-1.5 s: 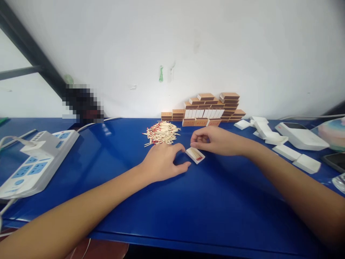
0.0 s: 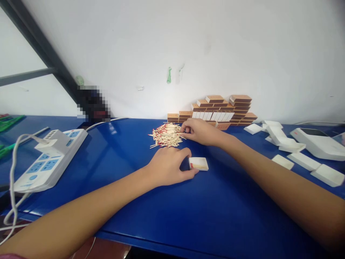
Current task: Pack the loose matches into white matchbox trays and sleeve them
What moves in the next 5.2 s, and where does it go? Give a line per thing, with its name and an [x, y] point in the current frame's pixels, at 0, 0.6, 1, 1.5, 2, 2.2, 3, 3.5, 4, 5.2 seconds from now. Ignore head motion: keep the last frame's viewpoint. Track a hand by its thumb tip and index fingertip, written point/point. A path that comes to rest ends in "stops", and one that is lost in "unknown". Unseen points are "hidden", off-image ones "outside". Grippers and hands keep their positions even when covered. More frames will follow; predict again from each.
small bunch of red-tipped matches: [181, 133] [201, 144] [198, 159] [198, 158] [199, 158] [199, 158] [199, 159] [200, 161] hidden hidden
right hand: [182, 135]/[183, 135] [200, 146]/[206, 150] [198, 161]/[205, 166] [199, 160]/[205, 165] [199, 158]/[203, 163] [201, 159]/[204, 164] [201, 161]/[202, 163] [202, 160]/[202, 164] [208, 150]/[203, 152] [185, 132]/[185, 132]

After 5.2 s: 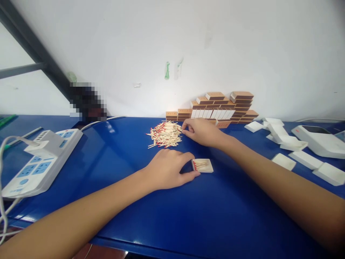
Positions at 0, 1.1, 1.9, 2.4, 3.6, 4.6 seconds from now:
white matchbox tray with matches: [203, 165] [198, 158] [201, 162] [199, 160] [203, 166] [212, 181]
small bunch of red-tipped matches: [180, 129] [198, 157] [204, 152] [208, 152] [203, 166] hidden
left hand: [198, 173]/[193, 162] [195, 165]/[190, 157] [197, 169]/[192, 159] [196, 168]/[191, 158] [199, 174]/[194, 165] [208, 192]/[198, 178]
right hand: [184, 131]/[184, 131] [204, 159]/[207, 162] [209, 151]/[213, 154] [209, 153]/[215, 159] [205, 166]/[209, 163] [172, 143]/[174, 141]

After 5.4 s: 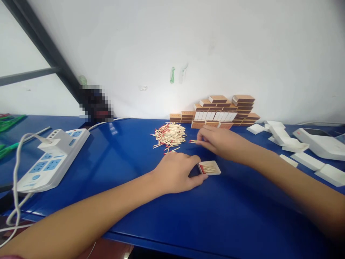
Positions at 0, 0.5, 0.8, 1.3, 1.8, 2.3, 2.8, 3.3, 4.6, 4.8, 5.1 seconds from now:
white matchbox tray with matches: [209, 168] [206, 162] [206, 162] [206, 163] [207, 164] [208, 162] [206, 163] [207, 163] [221, 185] stops
small bunch of red-tipped matches: [194, 142] [205, 160] [205, 161] [206, 161] [207, 161] hidden hidden hidden hidden hidden hidden
left hand: [206, 176]/[199, 166] [202, 169]/[197, 161] [202, 169]/[197, 161] [202, 169]/[196, 162] [205, 172]/[200, 163] [205, 169]/[200, 158] [204, 171]/[198, 161] [205, 170]/[199, 162] [215, 194]/[208, 180] stops
right hand: [196, 142]/[201, 144] [206, 159]/[212, 163] [208, 160]/[214, 163] [208, 162]/[215, 166] [212, 156]/[212, 157] [214, 148]/[214, 150] [210, 154]/[212, 153] [214, 149]/[214, 150] [179, 147]/[182, 150] [175, 152]/[179, 153] [172, 153]/[173, 153]

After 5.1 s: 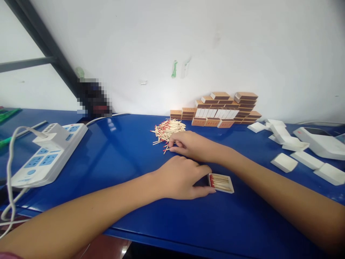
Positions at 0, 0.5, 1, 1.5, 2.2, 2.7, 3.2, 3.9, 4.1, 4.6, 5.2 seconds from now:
white matchbox tray with matches: [221, 183] [214, 172] [207, 160] [207, 161] [206, 162] [208, 160] [206, 151] [205, 154] [205, 158] [214, 171] [213, 169]
small bunch of red-tipped matches: [168, 148] [201, 145] [208, 157] [207, 158] [204, 160] hidden hidden hidden hidden hidden hidden
left hand: [215, 192]/[206, 177] [210, 181]/[201, 169] [203, 167]/[198, 157] [204, 168]/[198, 160] [204, 168]/[193, 164] [204, 166]/[199, 157] [202, 159]/[198, 151] [203, 162]/[197, 155] [203, 165]/[198, 157] [209, 179]/[203, 167] [208, 178]/[201, 167]
right hand: [172, 149]/[173, 149] [204, 145]/[206, 148] [214, 158]/[214, 161] [210, 160]/[209, 164] [206, 159]/[207, 162] [212, 148]/[204, 148] [211, 146]/[208, 145] [216, 144]/[213, 144] [217, 144]/[213, 144] [190, 138]/[188, 136] [184, 135]/[188, 139]

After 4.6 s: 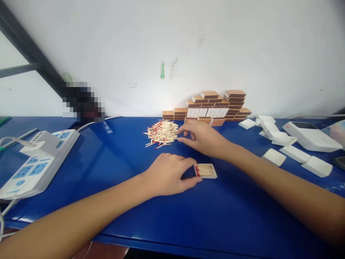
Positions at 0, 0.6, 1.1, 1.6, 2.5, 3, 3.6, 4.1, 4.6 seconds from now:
white matchbox tray with matches: [205, 171] [204, 169] [195, 156] [195, 154] [195, 156] [196, 156] [195, 157] [195, 158] [195, 162]
small bunch of red-tipped matches: hidden [172, 136] [199, 141] [198, 153] [194, 155] [194, 155] [194, 155] [194, 156] [192, 161]
left hand: [200, 179]/[195, 168] [200, 178]/[194, 167] [192, 163]/[187, 155] [192, 161]/[188, 153] [192, 162]/[188, 155] [192, 163]/[188, 155] [192, 163]/[188, 156] [193, 165]/[187, 158] [192, 168]/[187, 163]
right hand: [181, 139]/[180, 137] [176, 136]/[180, 140] [204, 141]/[207, 145] [206, 154]/[203, 156] [205, 155]/[200, 156] [203, 155]/[200, 156] [200, 155]/[204, 158] [196, 159]/[196, 161] [196, 164]/[198, 168]

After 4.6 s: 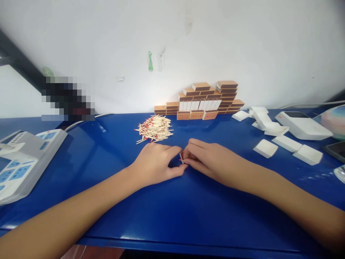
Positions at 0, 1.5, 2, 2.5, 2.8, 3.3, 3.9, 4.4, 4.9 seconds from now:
white matchbox tray with matches: [187, 158] [192, 158] [201, 177] [185, 151] [184, 149] [186, 151] [186, 151] [186, 152] [189, 157]
small bunch of red-tipped matches: hidden hidden [169, 133] [187, 135] [186, 146] [185, 150] [185, 150] [186, 150] [187, 155]
left hand: [183, 163]/[178, 159] [187, 166]/[184, 157] [195, 186]/[188, 176] [181, 158]/[178, 150] [180, 156]/[178, 148] [181, 158]/[180, 150] [181, 158]/[179, 151] [181, 158]/[180, 151] [183, 164]/[182, 154]
right hand: [187, 159]/[190, 163] [197, 141]/[198, 143] [171, 136]/[173, 135] [192, 137]/[196, 139] [192, 147]/[195, 149] [191, 152]/[193, 154] [189, 151]/[193, 155] [193, 148]/[194, 149] [189, 153]/[193, 156]

